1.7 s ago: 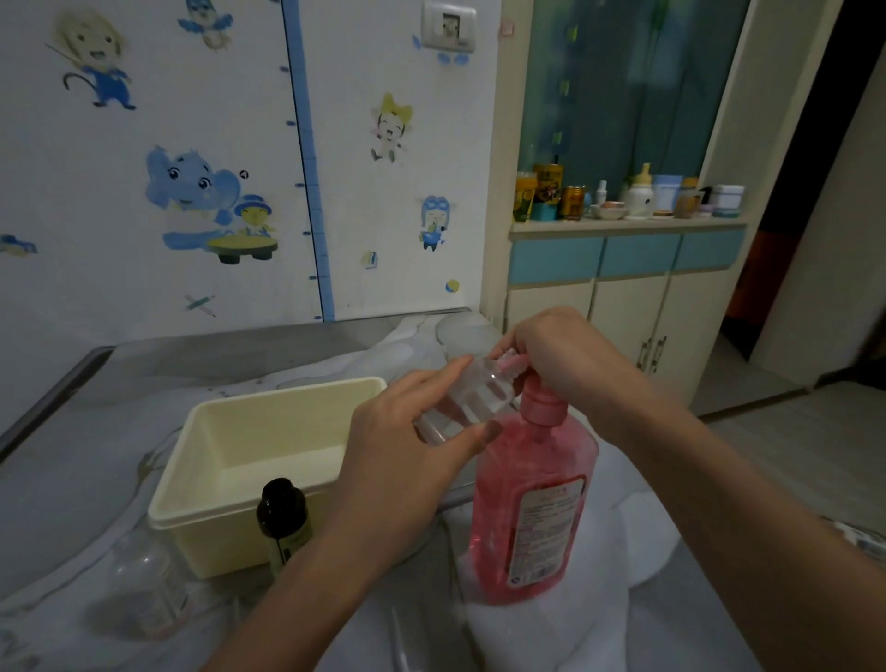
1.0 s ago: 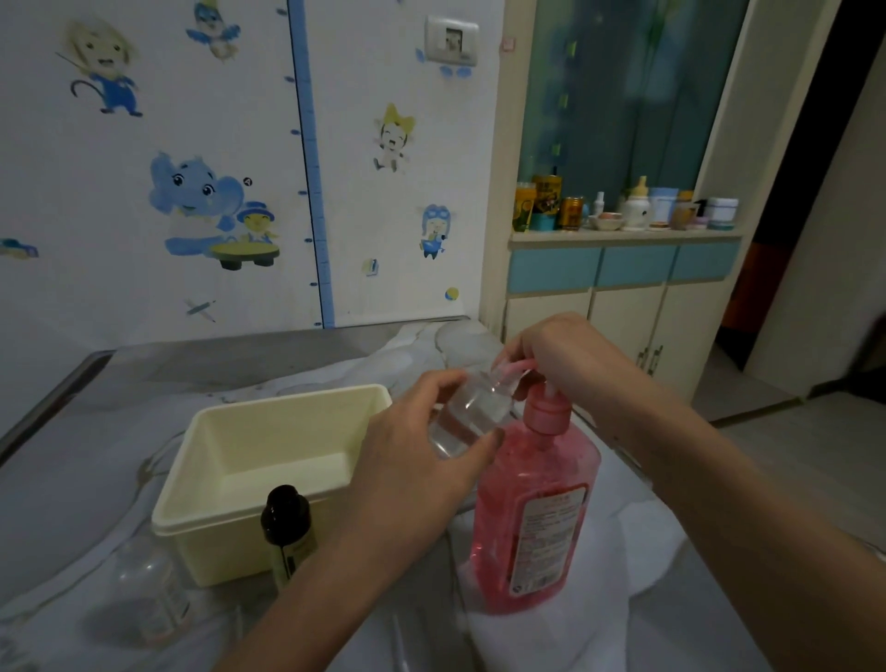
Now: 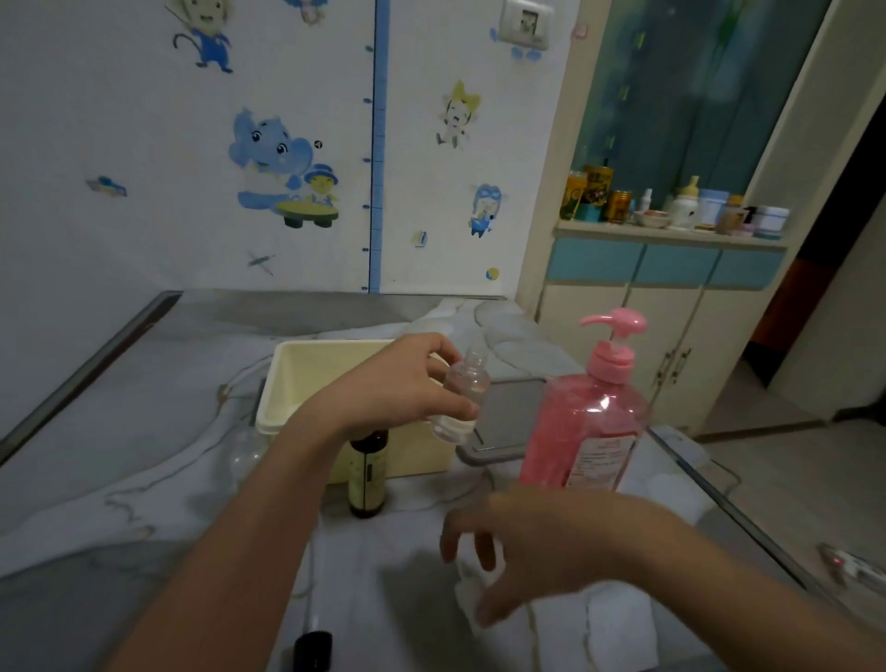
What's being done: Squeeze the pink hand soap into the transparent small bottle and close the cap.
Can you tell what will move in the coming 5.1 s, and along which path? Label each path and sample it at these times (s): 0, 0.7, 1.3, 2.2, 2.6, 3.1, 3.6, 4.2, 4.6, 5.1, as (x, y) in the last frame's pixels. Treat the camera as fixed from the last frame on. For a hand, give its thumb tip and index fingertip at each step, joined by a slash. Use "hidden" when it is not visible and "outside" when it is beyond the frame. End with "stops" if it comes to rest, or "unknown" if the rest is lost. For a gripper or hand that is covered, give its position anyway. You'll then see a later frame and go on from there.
small clear plastic bottle: (461, 399) (452, 383) (449, 379) (451, 377) (460, 377) (464, 383) (462, 382) (457, 385) (459, 414) (460, 478)
white spray cap with tube: (471, 600) (490, 510) (495, 295) (470, 321) (479, 320) (482, 319) (480, 319) (473, 321) (463, 377) (460, 438)
left hand: (478, 418)/(472, 374) (469, 403)/(461, 358) (472, 401)/(458, 357) (477, 394)/(464, 344) (481, 393)/(490, 323) (485, 393)/(489, 335) (481, 394)/(482, 345) (476, 385)/(481, 361) (490, 429)/(467, 395) (481, 482)/(473, 469)
right hand: (473, 614)/(436, 556) (486, 517)/(436, 522) (498, 270)/(486, 281) (464, 300)/(461, 312) (440, 299)/(469, 309) (464, 333)/(469, 312) (463, 337)/(481, 331) (445, 333)/(468, 334) (449, 365)/(471, 371) (448, 450)/(461, 446)

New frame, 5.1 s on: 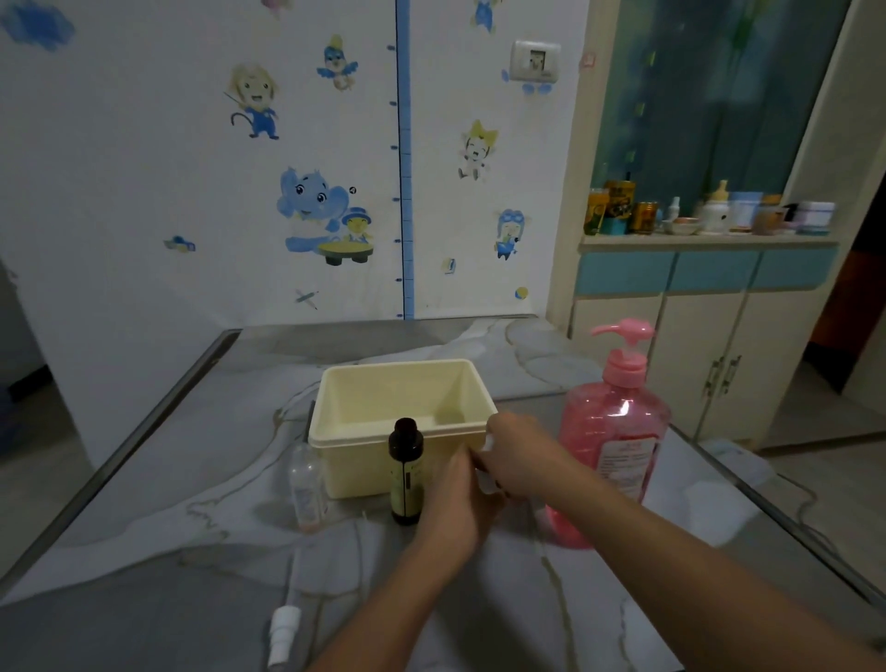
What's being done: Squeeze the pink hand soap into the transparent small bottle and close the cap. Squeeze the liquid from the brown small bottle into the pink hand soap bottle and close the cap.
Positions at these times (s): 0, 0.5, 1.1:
small brown bottle with yellow label: (406, 475) (417, 453) (469, 382)
left hand: (510, 488)/(501, 474) (440, 428)/(410, 404) (477, 381)/(448, 338)
right hand: (478, 459)/(490, 455) (485, 343)/(489, 350) (617, 232)/(606, 243)

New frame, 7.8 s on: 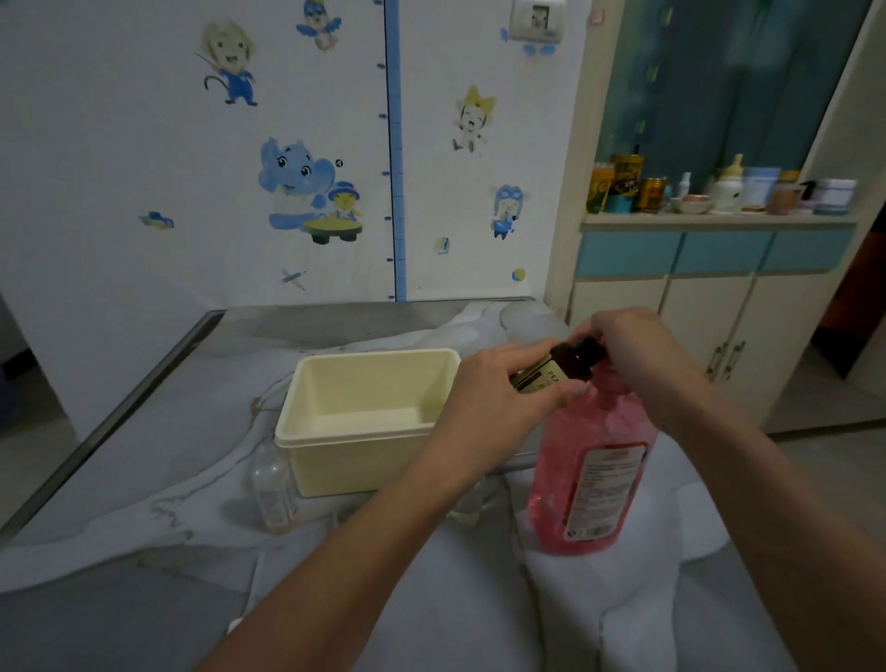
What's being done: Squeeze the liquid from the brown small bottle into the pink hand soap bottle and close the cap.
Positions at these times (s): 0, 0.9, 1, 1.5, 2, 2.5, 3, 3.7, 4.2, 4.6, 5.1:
right hand: (572, 358)/(556, 325) (585, 323)/(562, 334) (571, 340)/(555, 333) (594, 340)/(581, 356) (595, 353)/(568, 345) (606, 357)/(574, 351) (593, 360)/(576, 348) (593, 352)/(575, 343) (594, 349)/(576, 340) (585, 362)/(563, 339) (576, 360)/(566, 339)

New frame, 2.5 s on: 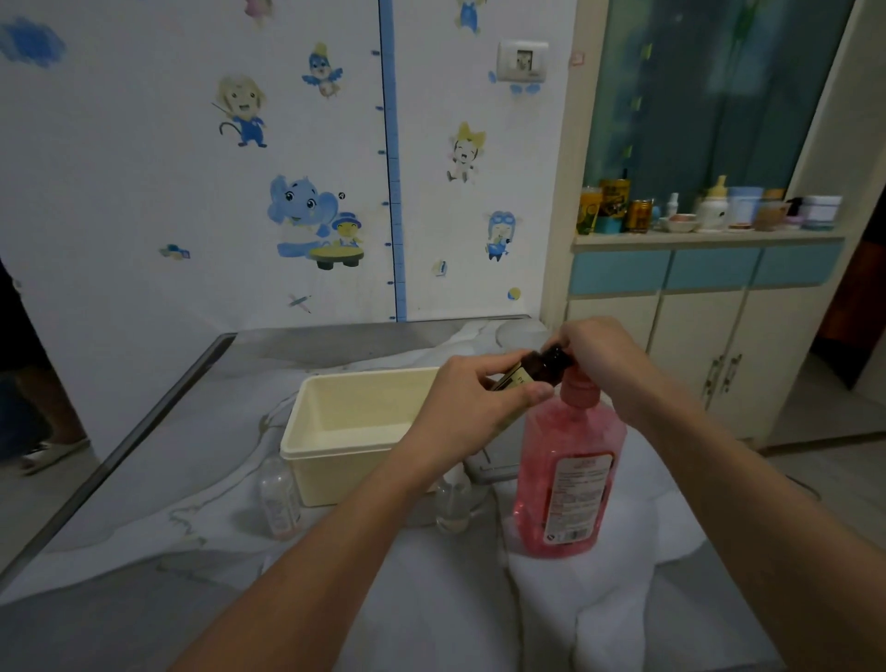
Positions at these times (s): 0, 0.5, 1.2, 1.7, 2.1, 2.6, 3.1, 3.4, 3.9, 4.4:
right hand: (575, 372)/(548, 367) (563, 376)/(550, 365) (563, 368)/(549, 360) (564, 366)/(550, 357) (557, 377)/(539, 357) (550, 375)/(541, 357) (558, 369)/(537, 357) stops

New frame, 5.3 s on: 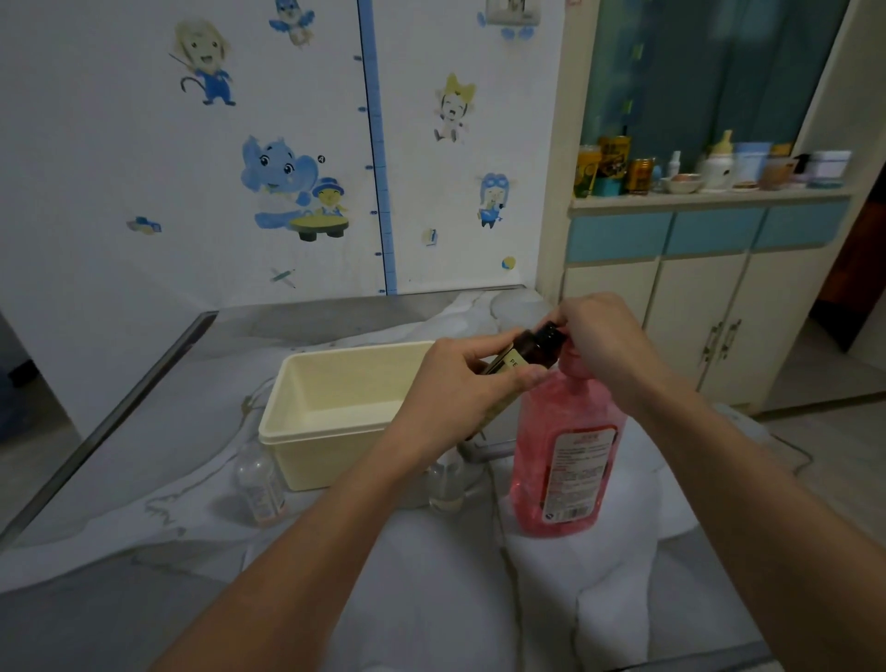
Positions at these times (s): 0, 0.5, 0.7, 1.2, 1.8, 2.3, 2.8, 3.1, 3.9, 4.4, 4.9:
left hand: (550, 368)/(545, 326) (546, 368)/(541, 327) (546, 356)/(543, 316) (546, 359)/(542, 319) (546, 358)/(541, 315) (546, 359)/(540, 319) (554, 361)/(554, 315) (550, 364)/(547, 320) (547, 368)/(544, 325) (552, 368)/(550, 328) (545, 397)/(548, 330)
right hand: (553, 343)/(534, 329) (556, 344)/(539, 329) (559, 311)/(548, 321) (564, 339)/(544, 331) (567, 322)/(558, 329) (567, 340)/(546, 333) (565, 339)/(544, 331) (560, 341)/(542, 332) (561, 346)/(550, 335) (552, 340)/(531, 329) (550, 344)/(543, 323)

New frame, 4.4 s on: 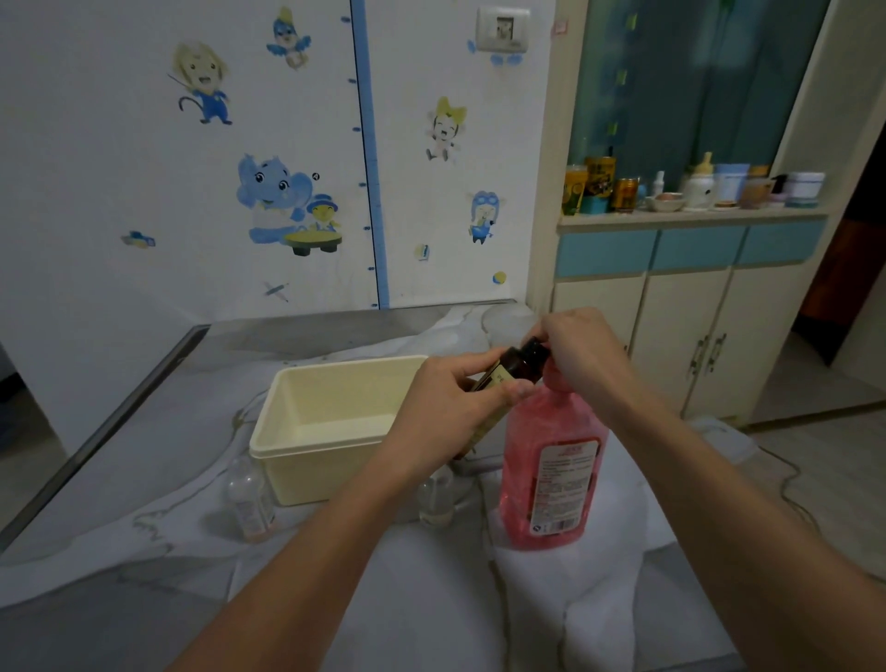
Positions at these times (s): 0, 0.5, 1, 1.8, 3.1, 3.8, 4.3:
left hand: (537, 382)/(534, 343) (530, 410)/(533, 345) stops
right hand: (538, 355)/(518, 344) (536, 359)/(529, 338) (535, 344)/(529, 333) (539, 350)/(532, 343) (539, 337)/(537, 331) (543, 359)/(531, 345) (544, 363)/(533, 350)

